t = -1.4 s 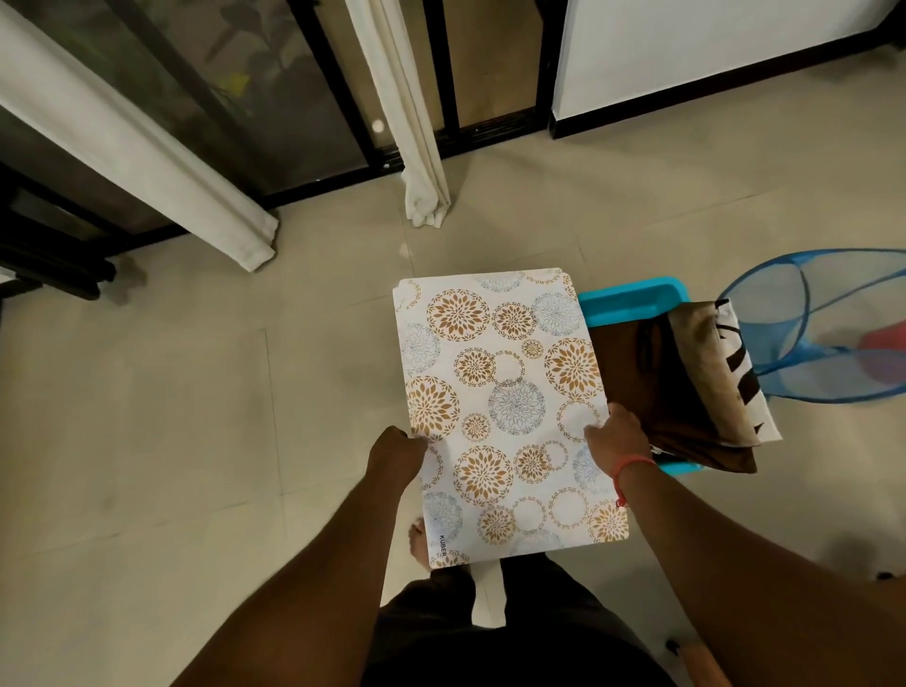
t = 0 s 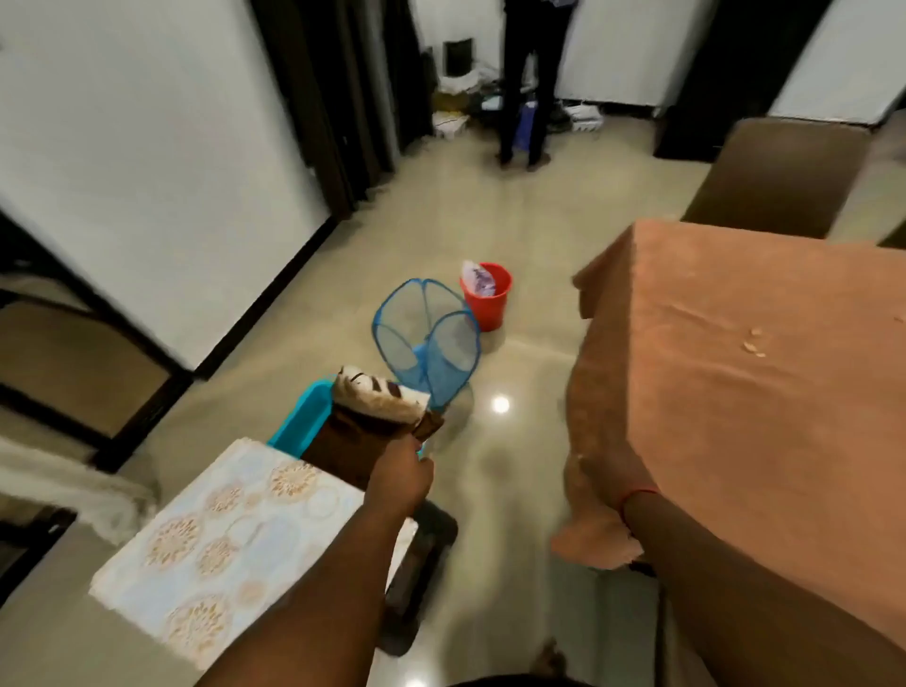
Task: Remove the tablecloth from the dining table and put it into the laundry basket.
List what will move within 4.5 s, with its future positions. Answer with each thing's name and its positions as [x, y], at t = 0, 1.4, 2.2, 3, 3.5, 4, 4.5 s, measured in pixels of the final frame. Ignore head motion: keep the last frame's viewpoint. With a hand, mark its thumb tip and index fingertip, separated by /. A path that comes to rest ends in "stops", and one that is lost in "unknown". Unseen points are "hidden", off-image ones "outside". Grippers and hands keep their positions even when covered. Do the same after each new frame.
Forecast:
small nut shell: [747, 347] hidden [823, 303] hidden hidden hidden hidden
small nut shell: [760, 354] hidden [836, 316] hidden hidden hidden hidden
left hand: [427, 458]/[421, 455] [796, 354]/[811, 351] [795, 336]/[806, 338] [813, 319]/[821, 323] [818, 262]/[819, 260] [856, 254]/[846, 259] [883, 252]/[885, 257]
right hand: [585, 461]/[600, 430] [834, 443]/[846, 443] [806, 362]/[813, 364] [834, 314]/[830, 315] [874, 299]/[882, 301] outside outside

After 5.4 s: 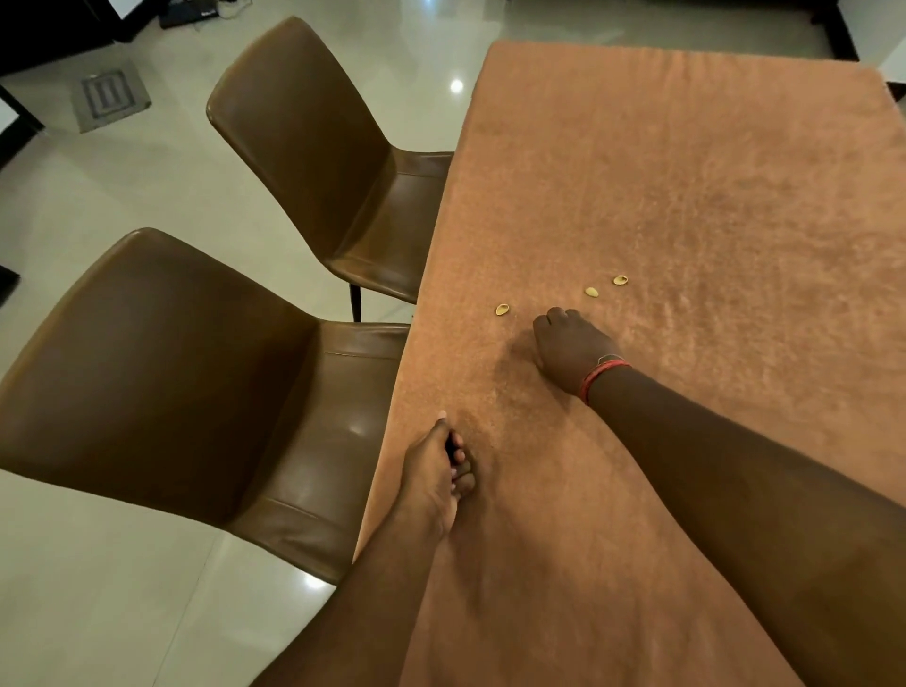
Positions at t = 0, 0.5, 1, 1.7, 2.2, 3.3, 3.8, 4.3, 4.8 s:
small nut shell: [592, 292] [592, 292] [592, 292] [592, 292] [592, 292] hidden [605, 337] [612, 500] outside
left hand: [446, 417]/[461, 444] [477, 340]/[465, 354] [503, 307]/[501, 292] [511, 366]/[501, 367] [516, 361]/[503, 366] [512, 364]/[500, 366] [509, 365]/[500, 366] [538, 423]/[543, 455] outside
right hand: [542, 337]/[543, 324] [547, 347]/[549, 335] [536, 343]/[534, 331] [519, 357]/[519, 349] [625, 267]/[634, 271] [591, 288]/[596, 288] [611, 335]/[603, 347] [594, 527]/[619, 523] outside

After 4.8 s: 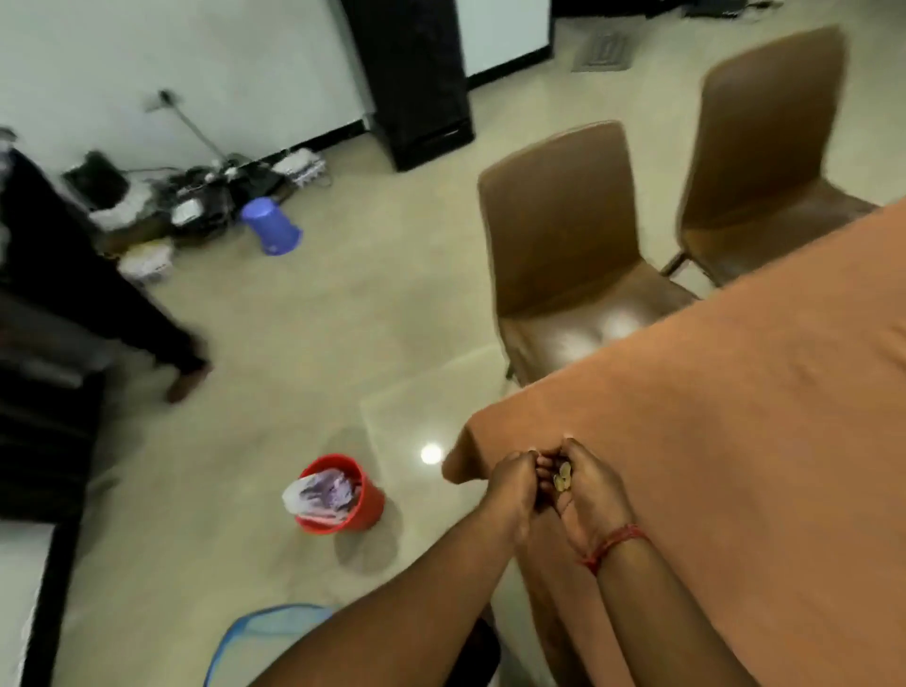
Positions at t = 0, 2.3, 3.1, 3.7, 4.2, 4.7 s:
orange tablecloth: [764, 467] [764, 467] [764, 467] [896, 508] [847, 507] [895, 568]
left hand: [543, 462]/[557, 464] [269, 491]/[277, 490] [510, 383]/[509, 379] [589, 451]/[589, 404] [665, 514]/[642, 503] [773, 623]/[812, 622]
right hand: [561, 439]/[543, 452] [313, 477]/[298, 477] [597, 413]/[606, 407] outside [661, 609]/[697, 579] [787, 656]/[775, 651]

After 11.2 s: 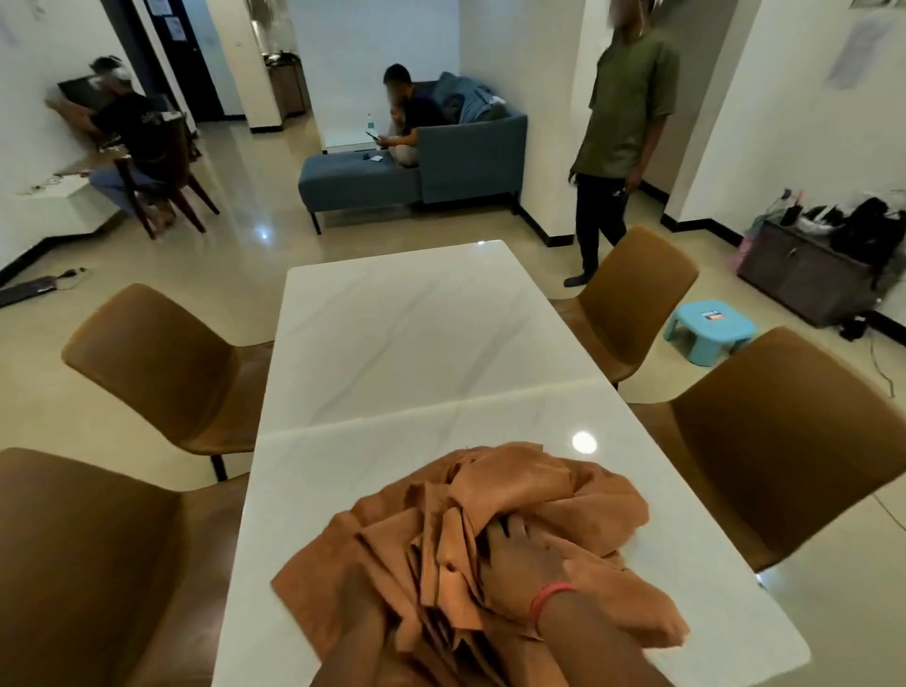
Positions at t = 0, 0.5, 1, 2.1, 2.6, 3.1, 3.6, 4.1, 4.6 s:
orange tablecloth: hidden [485, 553] [479, 539] hidden outside outside outside outside outside

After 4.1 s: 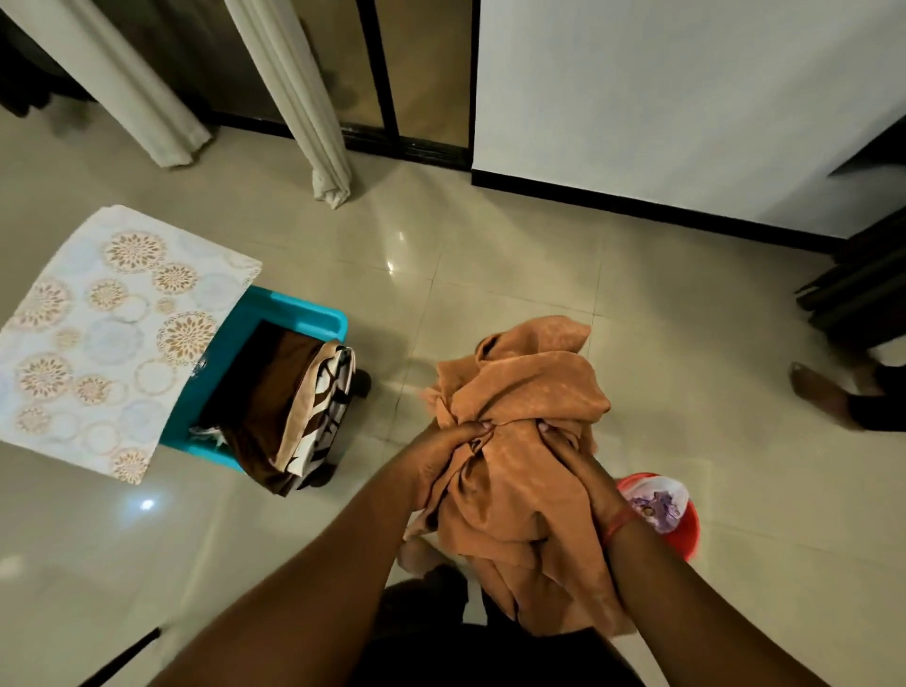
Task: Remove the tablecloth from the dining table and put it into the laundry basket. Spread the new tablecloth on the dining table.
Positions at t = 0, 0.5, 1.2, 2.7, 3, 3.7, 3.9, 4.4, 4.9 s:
orange tablecloth: [521, 460] [524, 455] [514, 434] hidden [500, 434] [509, 420] stops
blue mesh laundry basket: [509, 379] [509, 379] [509, 379] [522, 415] [516, 421] [521, 433] [508, 429] [440, 424] [440, 424]
left hand: [495, 432]/[493, 424] [499, 396]/[508, 415] [504, 420]/[502, 428] [471, 469]/[464, 465] [470, 479]/[461, 477] [475, 482]/[471, 473] [417, 465]/[402, 445] [160, 447]/[161, 446] [189, 465]/[196, 464]

